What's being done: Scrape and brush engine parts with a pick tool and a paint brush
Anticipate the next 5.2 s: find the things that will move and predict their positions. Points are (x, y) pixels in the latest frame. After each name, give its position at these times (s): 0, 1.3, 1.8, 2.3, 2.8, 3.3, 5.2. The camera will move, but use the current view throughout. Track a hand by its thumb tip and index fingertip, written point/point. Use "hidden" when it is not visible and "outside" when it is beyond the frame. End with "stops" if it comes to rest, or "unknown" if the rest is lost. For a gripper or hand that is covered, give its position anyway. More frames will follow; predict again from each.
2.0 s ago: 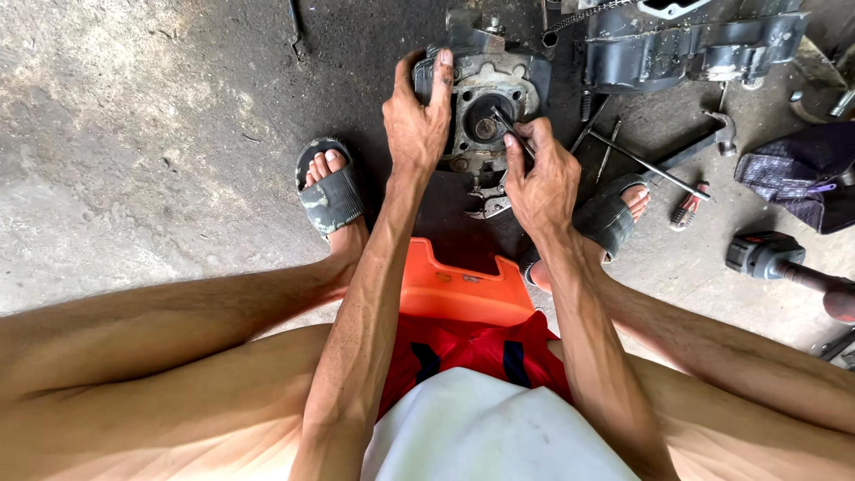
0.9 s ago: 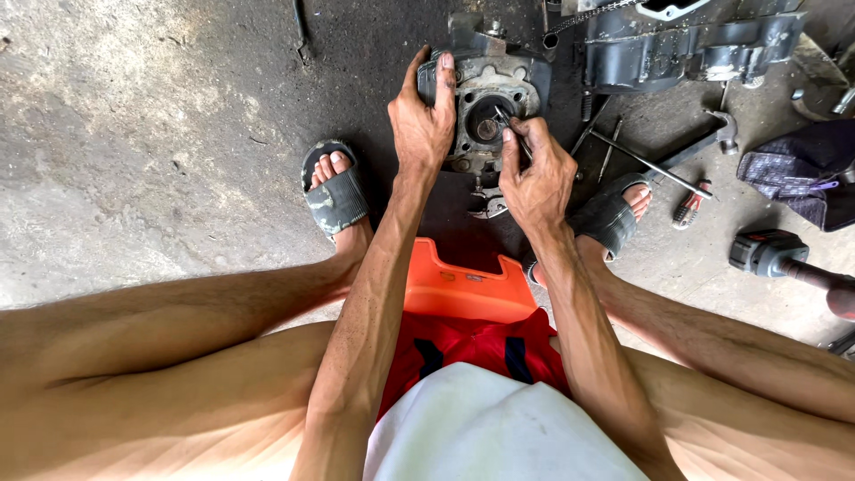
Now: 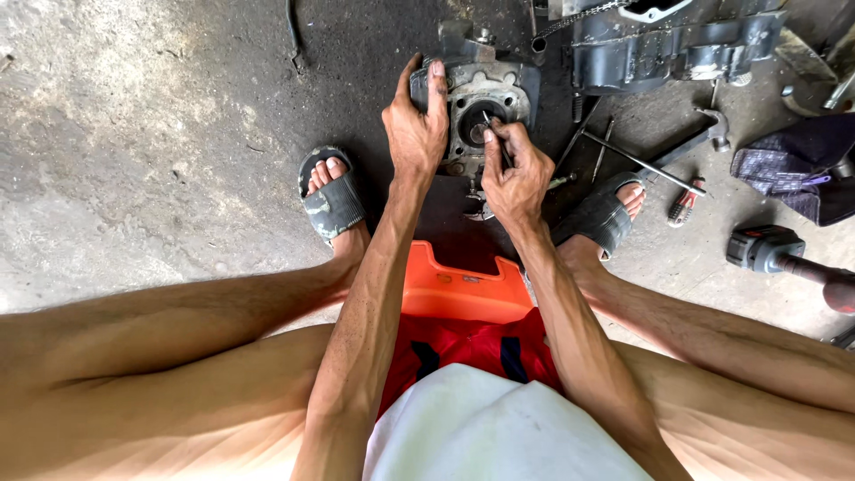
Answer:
thin metal pick tool: (498, 138) (495, 141) (496, 138) (490, 143) (493, 135) (486, 131) (500, 118)
left hand: (438, 70)/(423, 56) (436, 72)/(424, 58) (434, 71)/(423, 59) (434, 74)/(422, 62) (435, 67)/(423, 58) (433, 65)/(420, 56) (406, 47)/(420, 35)
right hand: (489, 134)/(493, 140) (484, 137)/(490, 141) (485, 134)/(489, 135) (482, 137)/(486, 137) (486, 132)/(492, 132) (480, 128)/(482, 124) (497, 118)/(492, 110)

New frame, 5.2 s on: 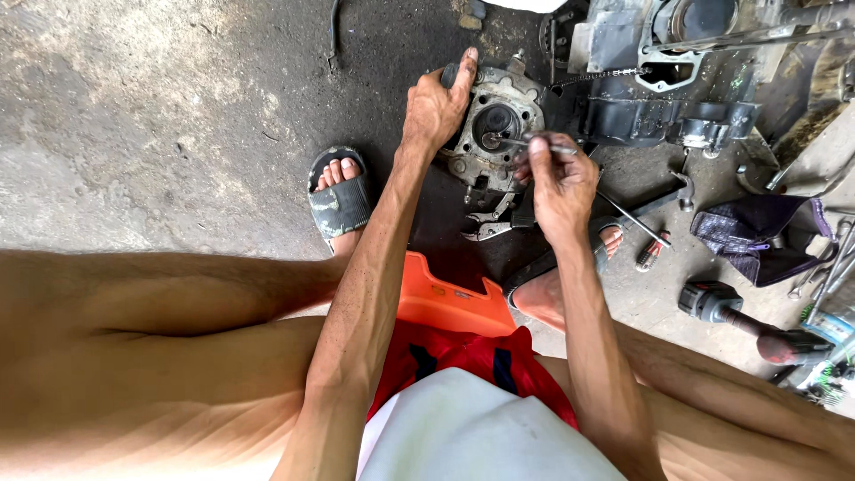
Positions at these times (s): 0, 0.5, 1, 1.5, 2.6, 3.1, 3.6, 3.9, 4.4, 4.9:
thin metal pick tool: (534, 146) (524, 151) (518, 151) (515, 148) (514, 147) (513, 145) (514, 146) (518, 145) (518, 150) (515, 152)
left hand: (449, 67)/(458, 59) (473, 55)/(443, 68) (470, 50)/(442, 65) (473, 50)/(441, 66) (474, 43)/(450, 81) (476, 41)/(444, 59) (476, 45)/(444, 61) (468, 58)/(457, 55) (480, 42)/(448, 60) (478, 39)/(446, 60)
right hand: (532, 145)/(527, 137) (522, 154)/(527, 155) (510, 143)/(520, 153) (506, 141)/(518, 152) (503, 135)/(516, 146) (503, 132)/(514, 144) (503, 131)/(516, 146) (506, 129)/(517, 142) (508, 133)/(517, 145) (505, 134)/(517, 149)

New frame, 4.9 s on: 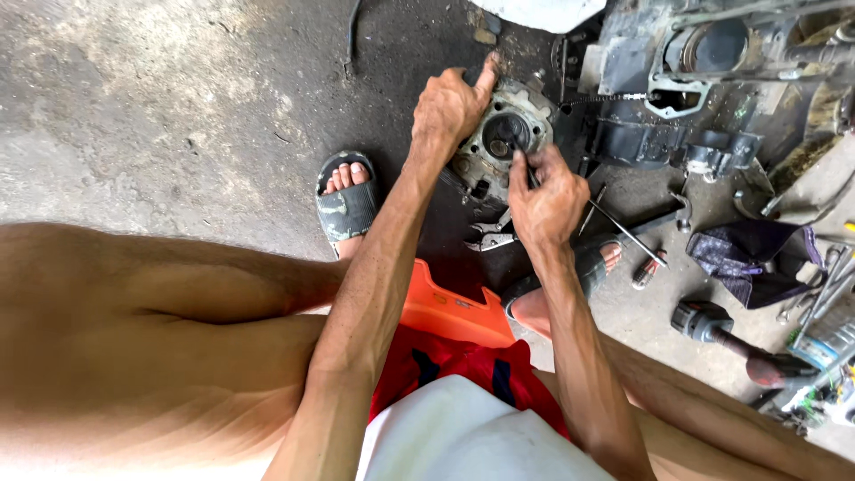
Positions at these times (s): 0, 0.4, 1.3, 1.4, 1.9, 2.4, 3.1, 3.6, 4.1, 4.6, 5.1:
thin metal pick tool: (528, 167) (524, 161) (525, 156) (529, 155) (529, 154) (529, 152) (532, 152) (532, 155) (526, 149) (525, 155) (533, 161)
left hand: (498, 55)/(462, 71) (497, 53)/(461, 71) (494, 55)/(457, 71) (495, 57)/(458, 73) (493, 55)/(458, 71) (489, 50)/(454, 70) (487, 55)/(453, 74) (488, 52)/(455, 75) (477, 79)/(479, 61) (488, 52)/(456, 73) (484, 81)/(481, 58)
right hand: (520, 149)/(530, 165) (517, 147)/(525, 160) (514, 140)/(531, 160) (514, 141)/(530, 161) (517, 136)/(530, 155) (515, 130)/(530, 150) (513, 134)/(528, 149) stops

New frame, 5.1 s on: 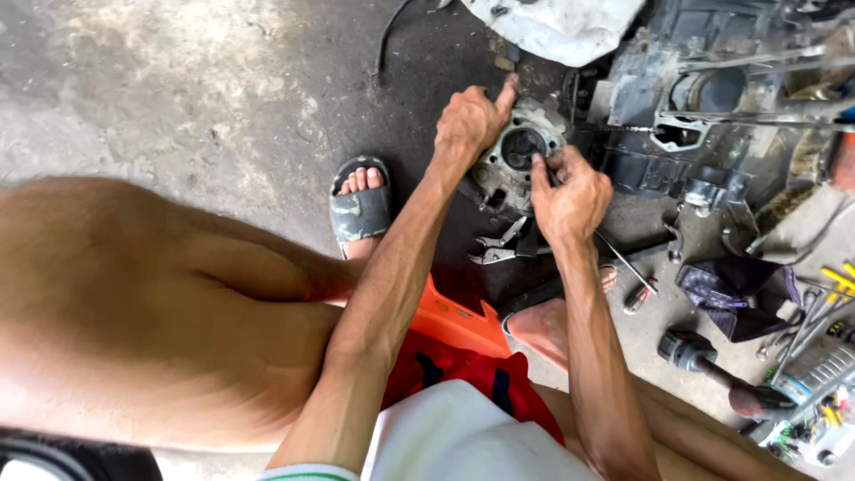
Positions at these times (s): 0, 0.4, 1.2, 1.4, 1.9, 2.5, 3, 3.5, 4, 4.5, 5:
left hand: (504, 97)/(502, 76) (513, 81)/(475, 90) (512, 88)/(490, 74) (514, 70)/(478, 90) (514, 70)/(477, 88) stops

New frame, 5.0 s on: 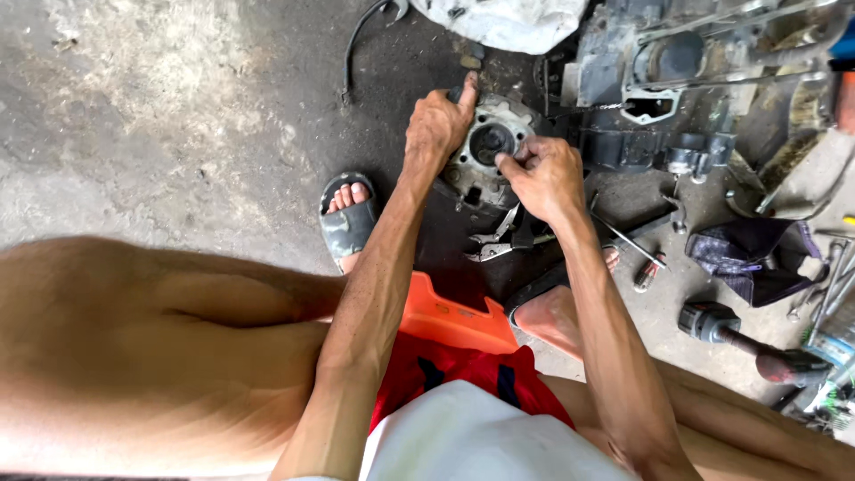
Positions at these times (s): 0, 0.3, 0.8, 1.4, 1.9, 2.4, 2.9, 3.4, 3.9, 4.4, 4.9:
thin metal pick tool: (518, 162) (509, 155) (509, 158) (503, 155) (510, 159) (506, 154) (504, 158) (516, 160) (512, 163) (507, 160) (512, 166)
left hand: (471, 74)/(442, 94) (463, 101)/(468, 83) (472, 76)/(442, 94) stops

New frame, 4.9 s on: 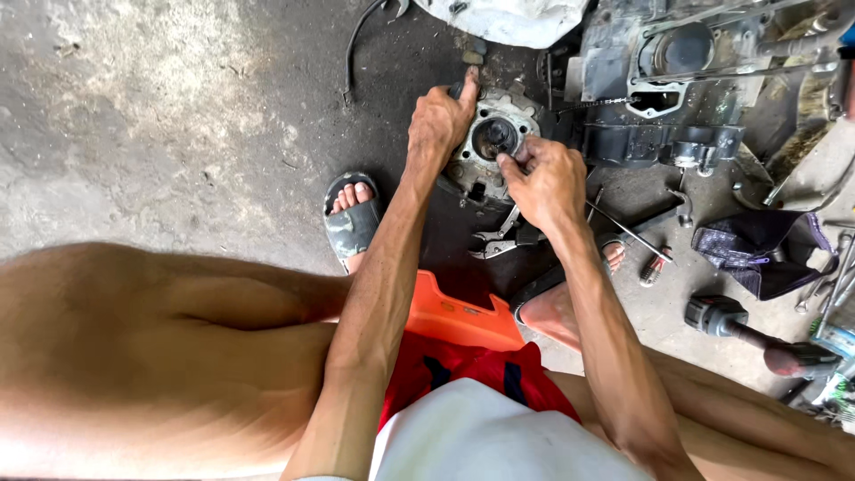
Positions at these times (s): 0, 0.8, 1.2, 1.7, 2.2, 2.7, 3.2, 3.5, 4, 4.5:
grey metal cylinder head: (492, 143) (497, 139) (499, 143) (508, 140) (502, 143) (502, 143) (507, 144) stops
thin metal pick tool: (518, 163) (522, 149) (531, 164) (537, 160) (537, 164) (540, 163) (539, 167) (542, 170) (539, 176) (536, 178)
left hand: (473, 71)/(445, 93) (481, 82)/(466, 83) (486, 77)/(472, 71) (502, 72)/(466, 76) (502, 78)/(472, 71) (475, 98)/(497, 63) (509, 67)/(467, 81) stops
right hand: (496, 155)/(516, 171) (504, 150)/(522, 168) (513, 153)/(531, 172) (517, 157)/(530, 178) (521, 156)/(536, 178) (524, 156)/(535, 173) (520, 158)/(532, 169) (524, 157)/(539, 176) (522, 162)/(530, 174) (519, 162)/(530, 179)

